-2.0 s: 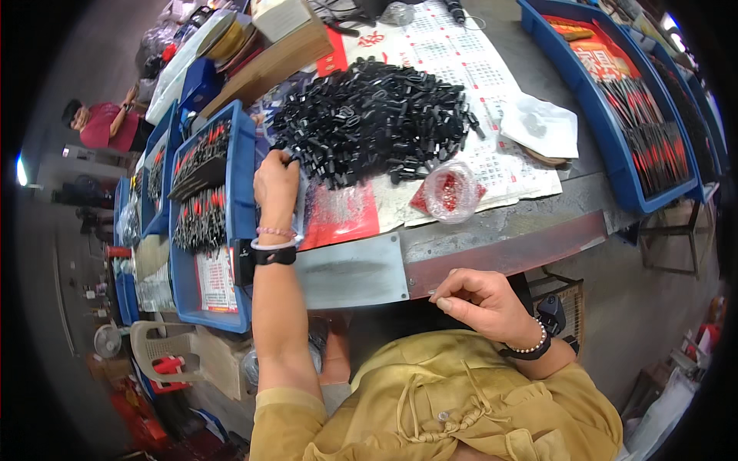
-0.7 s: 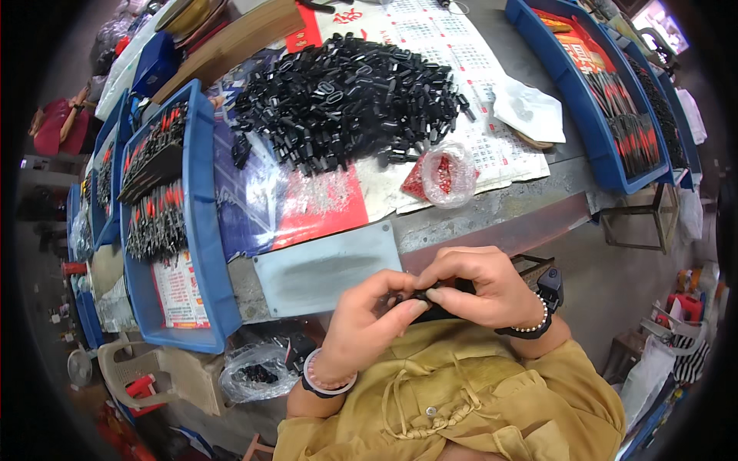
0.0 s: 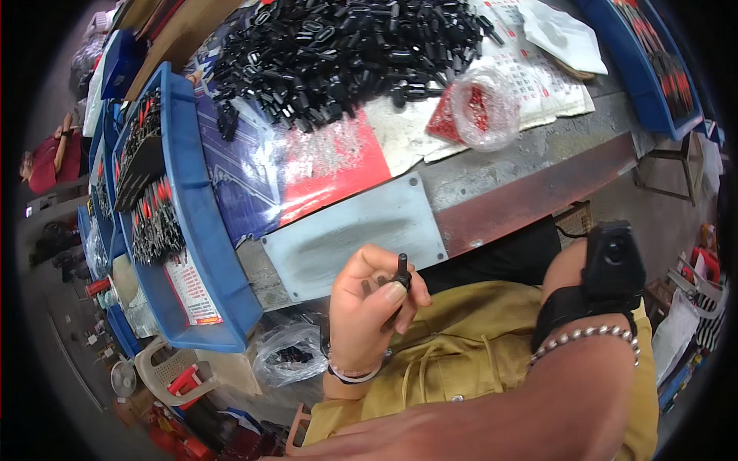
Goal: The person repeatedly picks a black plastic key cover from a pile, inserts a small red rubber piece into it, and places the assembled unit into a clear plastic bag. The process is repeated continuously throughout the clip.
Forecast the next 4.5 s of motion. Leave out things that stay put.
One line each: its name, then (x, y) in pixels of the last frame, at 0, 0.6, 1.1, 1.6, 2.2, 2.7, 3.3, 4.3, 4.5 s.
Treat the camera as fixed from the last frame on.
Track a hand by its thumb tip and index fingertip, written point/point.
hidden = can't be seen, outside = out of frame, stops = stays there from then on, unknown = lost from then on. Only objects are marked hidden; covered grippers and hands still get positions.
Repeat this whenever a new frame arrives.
bunch of black plastic key covers: (400, 274) (413, 276) (431, 267) (436, 269) (437, 266) (441, 263) (445, 260) (455, 275) (453, 273)
left hand: (395, 288)/(396, 270) (409, 292)/(421, 259) (427, 280)/(441, 252) (436, 281)/(447, 257) (433, 282)/(446, 254) (436, 283)/(450, 250) (442, 274)/(435, 250) (458, 294)/(436, 251) (460, 295)/(440, 252)
right hand: (390, 431)/(370, 426) (489, 115)/(489, 108) (493, 116)/(495, 110) (495, 113)/(502, 106) (494, 94)/(497, 91) (499, 87)/(492, 91) (455, 220)/(442, 222) (459, 267)/(472, 258) (461, 270)/(473, 258)

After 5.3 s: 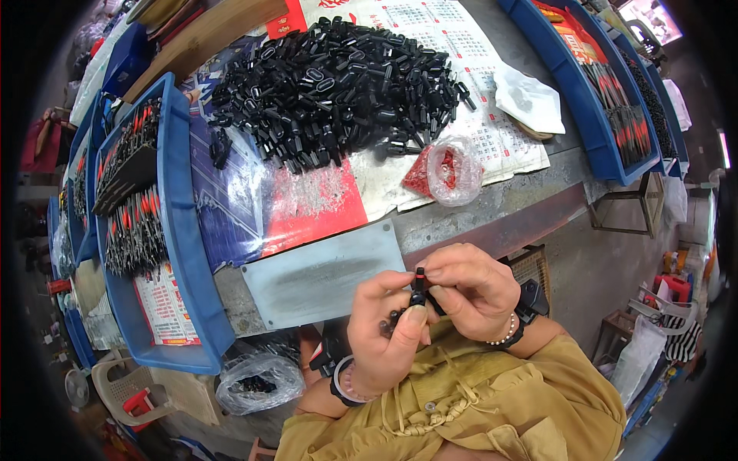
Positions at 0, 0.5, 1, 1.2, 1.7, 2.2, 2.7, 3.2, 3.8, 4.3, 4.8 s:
bunch of black plastic key covers: (416, 294) (417, 299) (388, 317) (363, 333) (347, 340) (338, 318) (385, 305) (383, 302) (374, 304) (382, 311) (386, 318)
black plastic key cover: hidden hidden hidden hidden hidden (371, 257) (419, 280) (412, 287) (407, 289) (419, 293) (416, 301)
small red rubber ring: (420, 278) (421, 296) hidden hidden hidden hidden hidden hidden hidden hidden hidden
left hand: (417, 311)/(402, 273) (421, 315)/(401, 292) (416, 310)/(405, 259) (354, 307)/(379, 266) (333, 303)/(349, 301) (354, 309)/(356, 286) (416, 298)/(404, 282) (406, 299)/(405, 291) (400, 301)/(398, 288) (411, 303)/(406, 290) (414, 311)/(404, 298)
right hand: (434, 285)/(432, 272) (435, 295)/(437, 294) (413, 296)/(408, 294) (388, 251)/(385, 244) (341, 159)/(336, 149) (386, 274)/(378, 257) (420, 283)/(423, 280) (451, 169)/(454, 169) (462, 179)/(463, 168) (431, 269)/(422, 269) (438, 276)/(428, 273)

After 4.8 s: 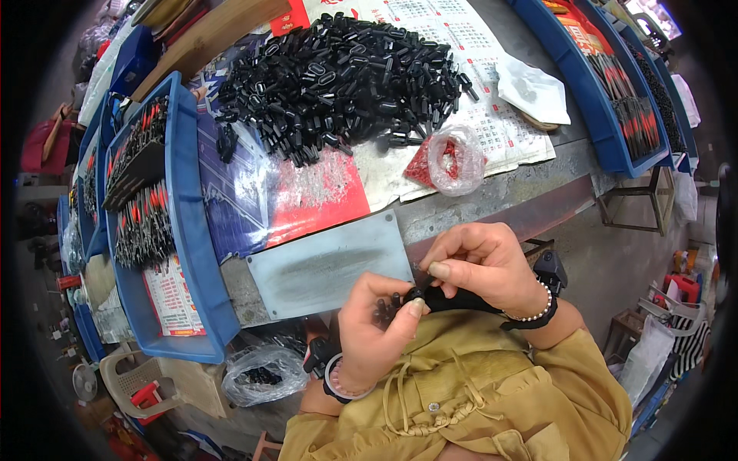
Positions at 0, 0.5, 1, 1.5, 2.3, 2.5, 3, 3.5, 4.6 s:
bunch of black plastic key covers: (387, 309) (385, 312) (388, 318) (397, 330) (386, 317) (383, 312) (381, 309) hidden hidden
black plastic key cover: (417, 292) (416, 293) (417, 298) (428, 303) (417, 287) (412, 287) (410, 292) hidden hidden
small red rubber ring: hidden hidden hidden (437, 290) (419, 281) (412, 287) (411, 291) hidden hidden
left hand: (415, 302)/(405, 289) (413, 303)/(401, 292) (418, 309)/(404, 295) (427, 317)/(421, 289) (411, 305)/(402, 275) (408, 301)/(399, 282) (405, 305)/(395, 278) (302, 358)/(295, 347) (282, 364)/(287, 345)
right hand: (439, 267)/(429, 264) (435, 268)/(424, 266) (432, 290)/(431, 280) (436, 299)/(447, 291) (433, 288)/(431, 280) (428, 291)/(427, 287) (425, 277)/(411, 269) (349, 330)/(341, 320) (359, 362)/(355, 357)

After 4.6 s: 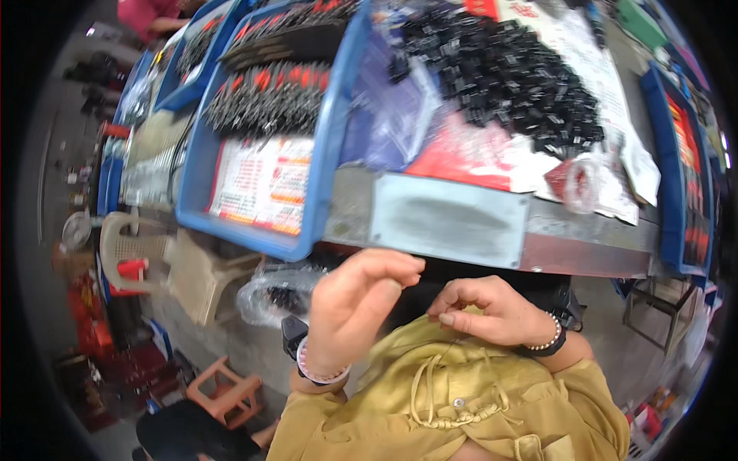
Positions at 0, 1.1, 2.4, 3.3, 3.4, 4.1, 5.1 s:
black plastic key cover: hidden hidden (530, 263) (496, 257) (495, 260) (505, 265) (511, 263)
left hand: (395, 282)/(410, 266) (420, 85)/(427, 67) (520, 273)/(534, 243) (492, 268)/(505, 240) (494, 275)/(506, 247) (503, 270)/(510, 257) (506, 271)/(515, 256)
right hand: (445, 316)/(437, 311) (520, 304)/(511, 298) (540, 273)/(546, 253) (578, 182)/(585, 181) (585, 186)/(592, 187) (589, 184)/(593, 185) (593, 198)/(590, 185)

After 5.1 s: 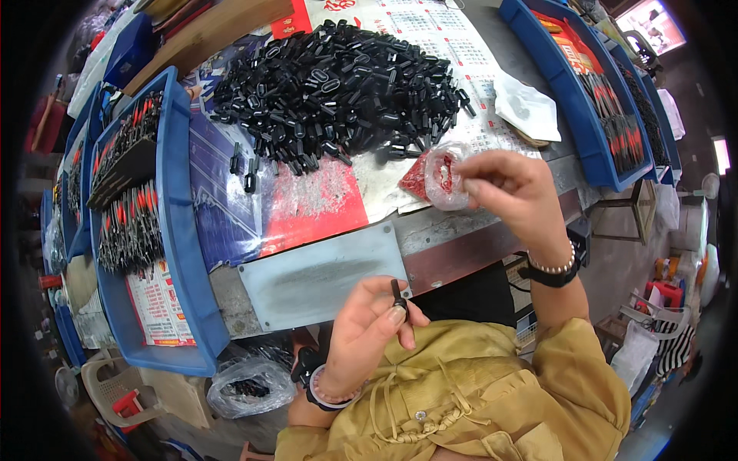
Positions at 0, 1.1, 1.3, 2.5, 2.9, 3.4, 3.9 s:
black plastic key cover: (399, 298) (408, 312) (411, 312) (414, 323) (409, 315) (410, 309) (410, 308)
left hand: (395, 311)/(403, 288) (408, 326)/(403, 312) (410, 328)/(404, 313) (416, 340)/(402, 305) (408, 334)/(393, 308) (403, 325)/(393, 311) (400, 323)/(391, 303)
right hand: (469, 185)/(461, 171) (416, 293)/(405, 288) (413, 290)/(403, 288) (423, 317)/(428, 309) (417, 316)/(422, 307) (420, 318)/(424, 312) (428, 277)/(410, 278)

